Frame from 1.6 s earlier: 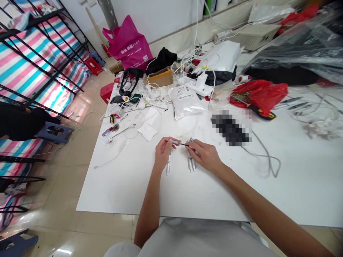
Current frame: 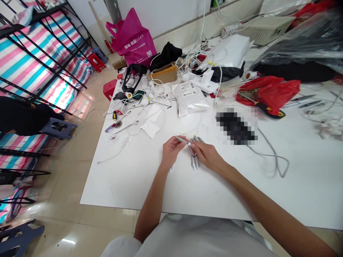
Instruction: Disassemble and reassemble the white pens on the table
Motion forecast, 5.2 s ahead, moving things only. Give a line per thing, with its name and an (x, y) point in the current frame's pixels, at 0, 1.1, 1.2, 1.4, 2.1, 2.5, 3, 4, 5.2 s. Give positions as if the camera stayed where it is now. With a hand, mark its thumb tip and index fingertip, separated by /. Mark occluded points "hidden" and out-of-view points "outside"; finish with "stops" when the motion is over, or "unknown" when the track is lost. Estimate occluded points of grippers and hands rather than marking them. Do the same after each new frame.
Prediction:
white pen with grey grip: (185, 142) (181, 143) (181, 144) (181, 143) (180, 144) (177, 148) (173, 149) (176, 151) (170, 154)
white pen with grey grip: (171, 169) (171, 169) (171, 169) (171, 169) (171, 169) (171, 169) (171, 169) (171, 169) (167, 158)
left hand: (186, 143)/(186, 139) (180, 140)/(179, 132) (179, 140)/(178, 132) (179, 140)/(179, 132) (178, 139)/(181, 132) (172, 137)/(180, 139) (170, 136)/(178, 139) (173, 138)/(180, 139) (172, 161)/(171, 155)
right hand: (192, 148)/(190, 150) (190, 151)/(186, 155) (186, 154)/(187, 150) (187, 152)/(187, 155) (185, 156)/(185, 151) (184, 160)/(181, 155) (181, 168)/(174, 161) (183, 169)/(176, 165) (177, 162)/(174, 159)

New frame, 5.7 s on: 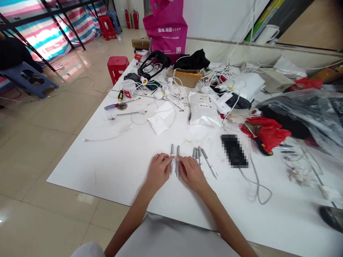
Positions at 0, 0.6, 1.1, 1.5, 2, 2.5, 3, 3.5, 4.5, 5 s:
white pen with grey grip: (178, 159) (179, 159) (189, 164) stops
white pen with grey grip: (171, 158) (176, 159) (189, 164) stops
white pen with grey grip: (194, 154) (194, 154) (194, 158) (198, 148) (196, 144) (190, 152) (189, 150) (190, 150) (187, 148) (184, 148)
left hand: (169, 162)/(176, 158) (172, 164)/(175, 158) (179, 177)/(184, 161) (182, 177)/(187, 159) (196, 147)/(196, 137) (188, 146)/(185, 145) (191, 150)/(189, 141) (193, 150)/(189, 147) (185, 142)/(182, 143) (184, 140)/(181, 141)
right hand: (181, 164)/(177, 158) (182, 165)/(176, 158) (194, 165)/(197, 166) (206, 158)/(204, 153) (205, 153)/(200, 150) (195, 159)/(190, 155) (196, 159)/(191, 153) (196, 157)/(194, 153) (204, 151)/(214, 140) (211, 147)/(223, 139)

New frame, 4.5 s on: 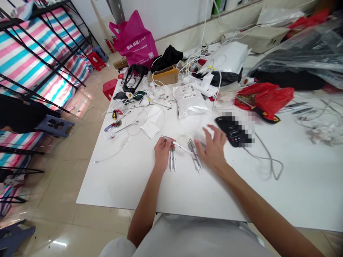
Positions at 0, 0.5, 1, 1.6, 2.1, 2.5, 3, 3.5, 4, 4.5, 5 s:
white pen with grey grip: (177, 144) (175, 145) (177, 142) (178, 142) (174, 143) (171, 142) (167, 139) (169, 140) (174, 141) (164, 139) (175, 144)
left hand: (171, 139)/(171, 141) (170, 139)/(170, 139) (177, 142)/(175, 142) (178, 143)/(176, 141) (174, 141)/(171, 145) (173, 140)/(172, 142) (168, 138)/(169, 138) (172, 140)/(172, 139) (178, 143)/(177, 141) (170, 139)/(168, 139) (181, 146)/(179, 142)
right hand: (194, 142)/(202, 129) (202, 136)/(213, 124) (194, 148)/(188, 141) (194, 147)/(189, 143) (195, 148)/(189, 143) (193, 148)/(185, 140) (196, 148)/(187, 141) (195, 148)/(186, 141) (195, 148)/(185, 142) (192, 148)/(189, 142) (189, 151)/(186, 146)

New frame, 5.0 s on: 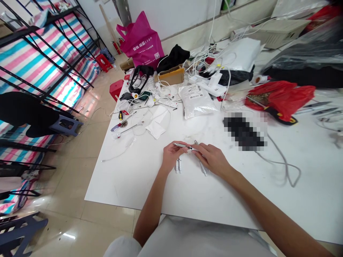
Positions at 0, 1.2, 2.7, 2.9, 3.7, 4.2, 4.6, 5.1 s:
white pen with grey grip: (181, 146) (175, 135) (196, 150) (196, 151) (194, 155) stops
white pen barrel: (195, 150) (200, 147) (210, 157) (209, 157) (203, 158) stops
left hand: (187, 147)/(185, 143) (176, 137)/(179, 132) (192, 149)/(197, 144) (192, 149)/(198, 143) (185, 142)/(198, 141) stops
right hand: (196, 153)/(192, 147) (200, 152)/(199, 146) (197, 152)/(195, 148) (197, 154)/(194, 149) (194, 157)/(190, 152) stops

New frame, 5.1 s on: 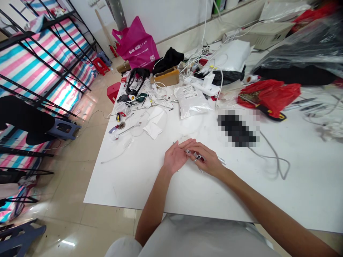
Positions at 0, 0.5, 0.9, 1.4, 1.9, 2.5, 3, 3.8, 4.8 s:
left hand: (179, 140)/(193, 140) (178, 141)/(191, 137) (175, 139)/(192, 138) (175, 138)/(193, 138) (175, 138)/(192, 136) (176, 139)/(191, 136) (188, 146)/(193, 138) (183, 142)/(195, 138) (182, 141)/(196, 139)

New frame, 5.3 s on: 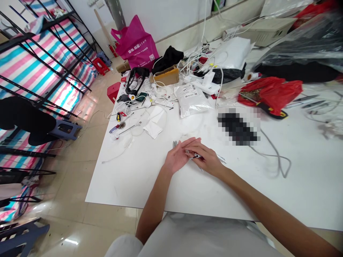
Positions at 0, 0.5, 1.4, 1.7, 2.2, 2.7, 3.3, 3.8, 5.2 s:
white pen with grey grip: (189, 153) (189, 153) (190, 152) (191, 146) (179, 142) (175, 140) (179, 141) (169, 138) (168, 138)
white pen barrel: (197, 156) (196, 156) (197, 154) (200, 151) (206, 146) (199, 151) (197, 147) (197, 146) hidden
left hand: (181, 140)/(196, 139) (180, 139)/(195, 138) (184, 141)/(196, 138) (187, 144)/(195, 140) (177, 139)/(177, 139) (174, 139)/(172, 138) (182, 142)/(180, 138) (172, 139)/(168, 134) (166, 137)/(166, 136)
right hand: (191, 153)/(185, 150) (190, 154)/(185, 150) (190, 154)/(186, 149) (192, 150)/(191, 148) (197, 143)/(197, 143) (192, 150)/(188, 147) (191, 149)/(189, 145) (193, 148)/(191, 146) (213, 132)/(214, 131)

